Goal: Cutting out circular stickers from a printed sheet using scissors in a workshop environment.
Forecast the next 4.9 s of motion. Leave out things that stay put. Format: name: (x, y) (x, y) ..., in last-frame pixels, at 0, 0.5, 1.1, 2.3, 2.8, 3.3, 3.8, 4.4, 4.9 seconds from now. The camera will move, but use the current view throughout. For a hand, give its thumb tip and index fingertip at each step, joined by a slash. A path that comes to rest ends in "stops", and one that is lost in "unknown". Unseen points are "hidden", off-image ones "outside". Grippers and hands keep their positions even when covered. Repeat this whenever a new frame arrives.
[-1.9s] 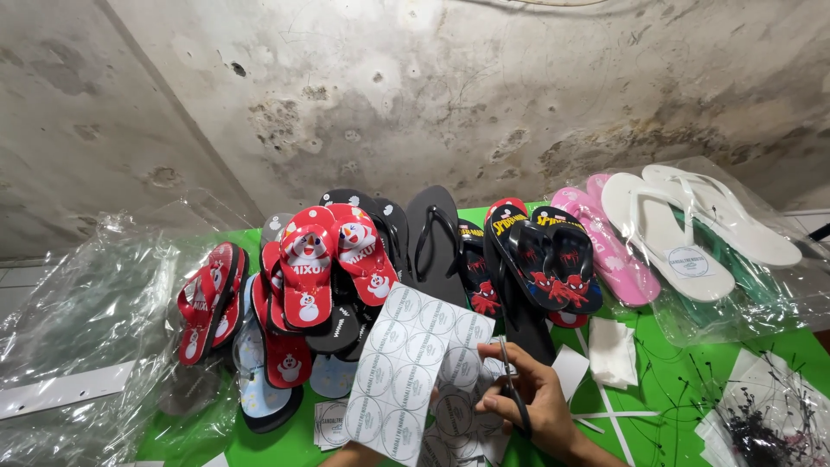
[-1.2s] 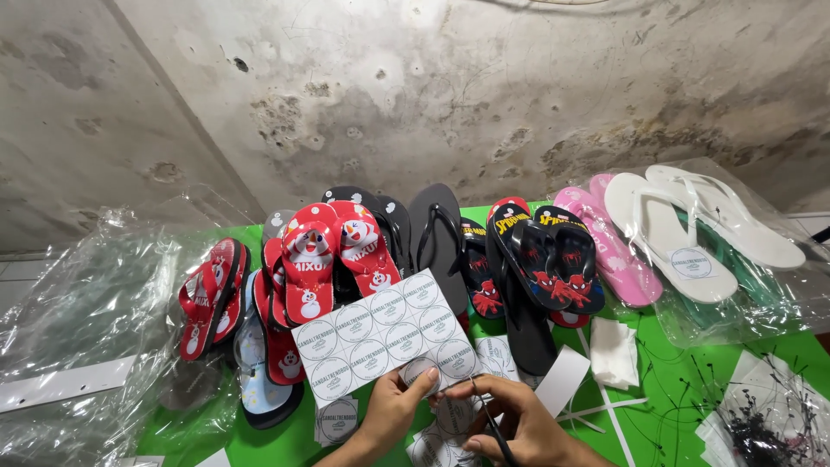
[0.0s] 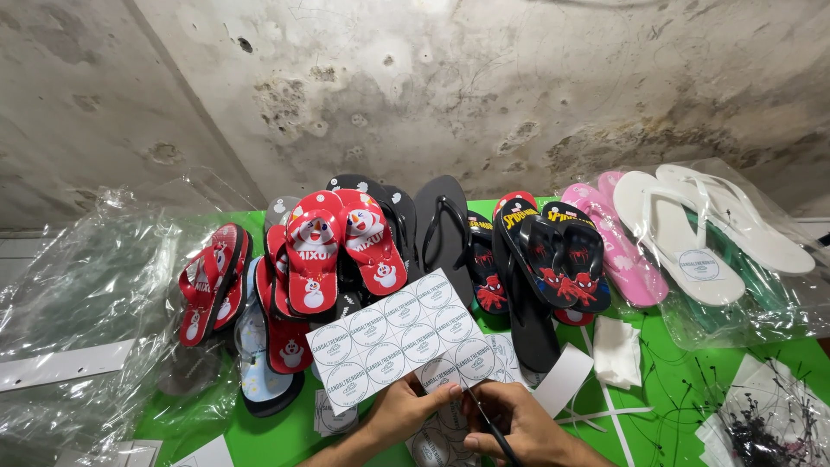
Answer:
right hand: (463, 439)/(465, 418) (463, 440)/(469, 419) (461, 438)/(467, 418) (470, 436)/(467, 416) (468, 437)/(467, 416) (468, 439)/(485, 402) (468, 438)/(481, 397) (465, 436)/(457, 383) (465, 437)/(460, 388)

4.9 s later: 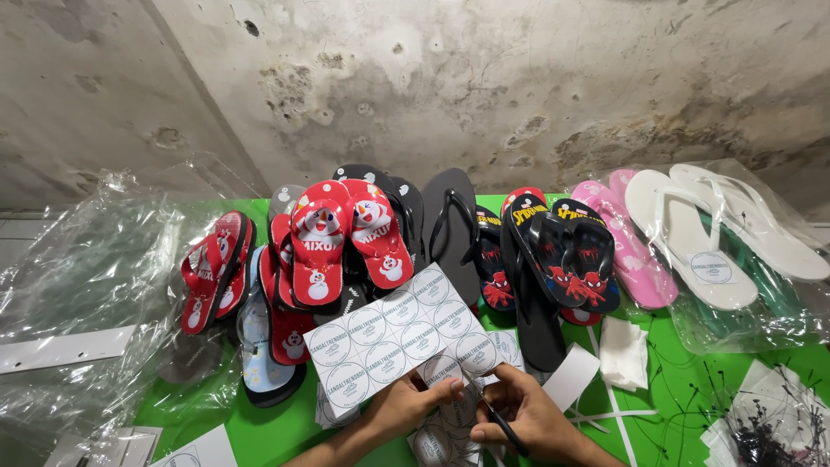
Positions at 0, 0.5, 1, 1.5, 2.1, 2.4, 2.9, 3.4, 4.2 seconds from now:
printed sticker sheet: (394, 337) (394, 340) (402, 345) (400, 346) (399, 346) (399, 347) (397, 347) (405, 351) (408, 351)
left hand: (459, 380)/(455, 381) (439, 356)/(439, 327) (443, 359)/(447, 331) (443, 358)/(445, 327) (443, 358)/(449, 329) (443, 357)/(447, 329) (443, 358)/(449, 332) (446, 365)/(447, 335) (449, 367)/(450, 335)

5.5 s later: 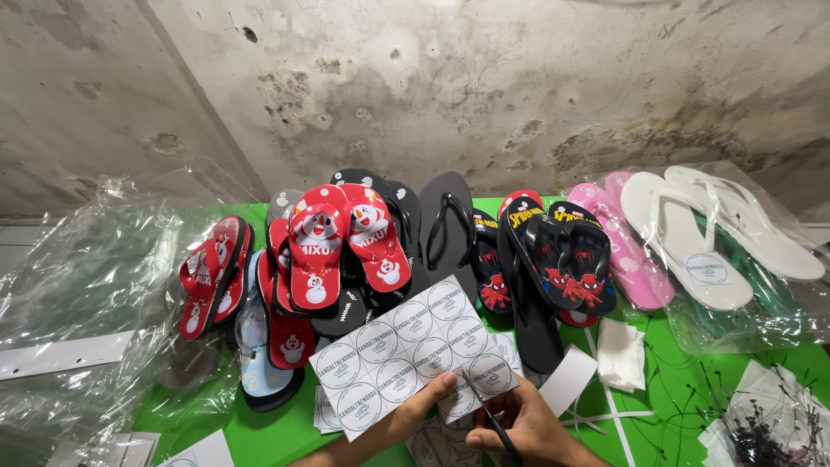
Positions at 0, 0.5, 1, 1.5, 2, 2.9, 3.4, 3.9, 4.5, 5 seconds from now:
printed sticker sheet: (407, 354) (408, 355) (410, 355) (403, 349) (387, 358) (450, 338) (424, 356) (407, 323) (448, 302) (459, 290)
black-handled scissors: (489, 414) (487, 414) (486, 414) (489, 425) (516, 393) (520, 407) (508, 429) (490, 438) (498, 422) (495, 430)
left hand: (450, 370)/(453, 343) (449, 370)/(456, 345) (450, 372)/(454, 347) (441, 374)/(453, 354) (418, 403)/(414, 412) (462, 435)/(463, 377) (438, 373)/(450, 370) (437, 357)/(437, 354) (445, 373)/(448, 354) (444, 362)/(441, 361)
right hand: (466, 439)/(464, 389) (464, 436)/(464, 391) (463, 439)/(465, 391) (471, 458)/(459, 388) (485, 403)/(499, 343) (491, 402)/(517, 355) (477, 430)/(503, 403) (465, 443)/(466, 374) (468, 427)/(477, 345) (465, 441)/(479, 383)

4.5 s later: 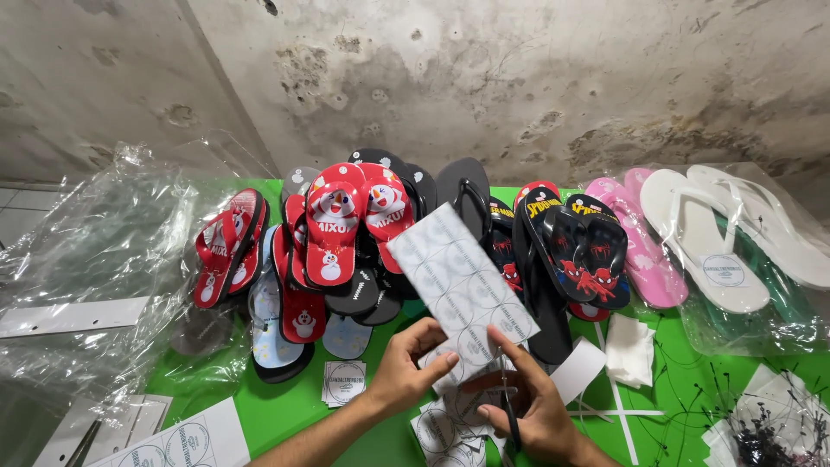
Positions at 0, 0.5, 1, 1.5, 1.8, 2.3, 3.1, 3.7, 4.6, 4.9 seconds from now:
printed sticker sheet: (463, 285) (475, 274) (474, 281) (482, 287) (483, 288) (483, 286) (486, 286) (485, 286) (490, 296) (490, 296)
left hand: (458, 354)/(460, 337) (456, 344)/(453, 343) (467, 358)/(460, 346) (469, 365)/(465, 348) (470, 366)/(465, 350) (470, 366)/(465, 347) (464, 355)/(455, 356) (461, 352)/(454, 363) (467, 364)/(451, 375) (467, 363)/(451, 375)
right hand: (477, 409)/(490, 330) (473, 422)/(490, 366) (467, 420)/(470, 377) (469, 421)/(470, 379) (468, 420)/(471, 380) (470, 416)/(470, 379) (468, 416)/(469, 368) (466, 417)/(470, 373) (469, 421)/(472, 383) (468, 421)/(472, 385)

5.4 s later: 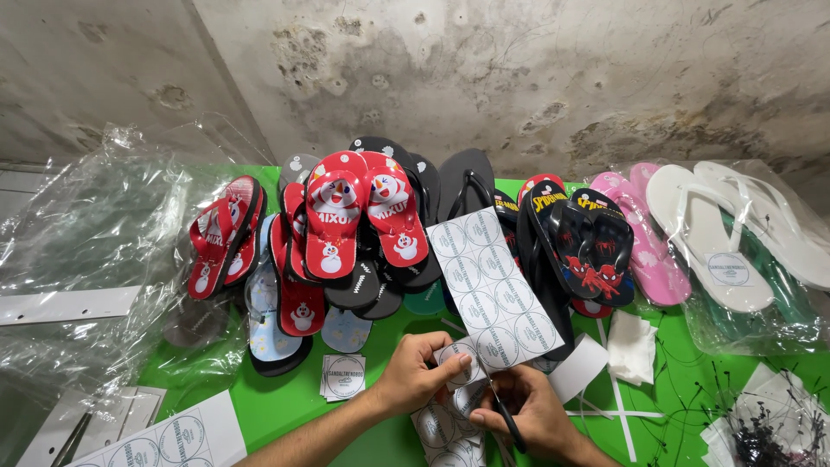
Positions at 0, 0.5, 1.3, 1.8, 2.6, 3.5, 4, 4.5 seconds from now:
right hand: (471, 415)/(472, 376) (471, 415)/(474, 376) (469, 417)/(477, 386) (469, 417)/(484, 403) (470, 415)/(487, 413) (468, 412)/(492, 414) (467, 414)/(484, 407) (468, 415)/(487, 414)

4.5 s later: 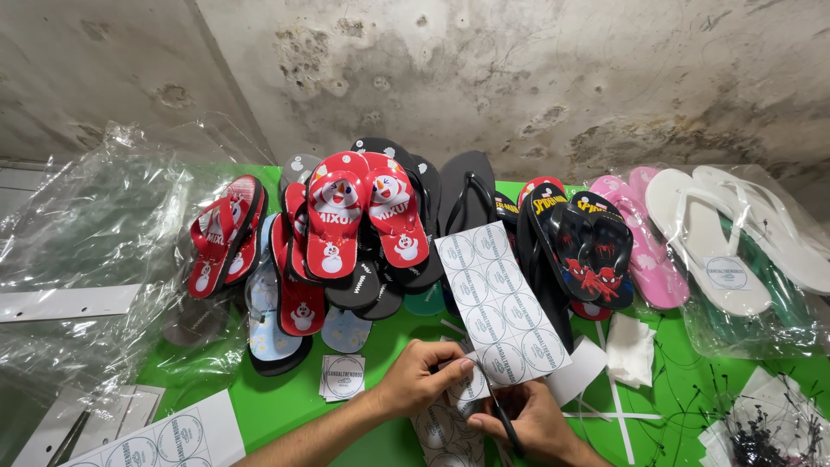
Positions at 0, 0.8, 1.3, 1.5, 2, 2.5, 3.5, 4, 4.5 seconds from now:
printed sticker sheet: (501, 304) (502, 304) (503, 307) (502, 307) (503, 307) (505, 307) (500, 335) (463, 342) (454, 303)
black-handled scissors: (498, 407) (495, 407) (497, 408) (496, 408) (496, 407) (495, 407) (501, 432) (511, 441) (515, 399)
left hand: (471, 363)/(465, 379) (470, 362)/(459, 381) (471, 364)/(461, 382) (471, 364)/(461, 383) (471, 364)/(459, 384) (469, 362)/(460, 380) (442, 355)/(470, 343) (430, 338)/(429, 354) (429, 321)/(436, 336)
right hand: (467, 417)/(486, 416) (465, 418)/(494, 426) (466, 419)/(499, 431) (465, 419)/(498, 432) (465, 416)/(497, 432) (463, 415)/(493, 427) (479, 450)/(464, 385) (506, 462)/(466, 415) (490, 419)/(493, 357)

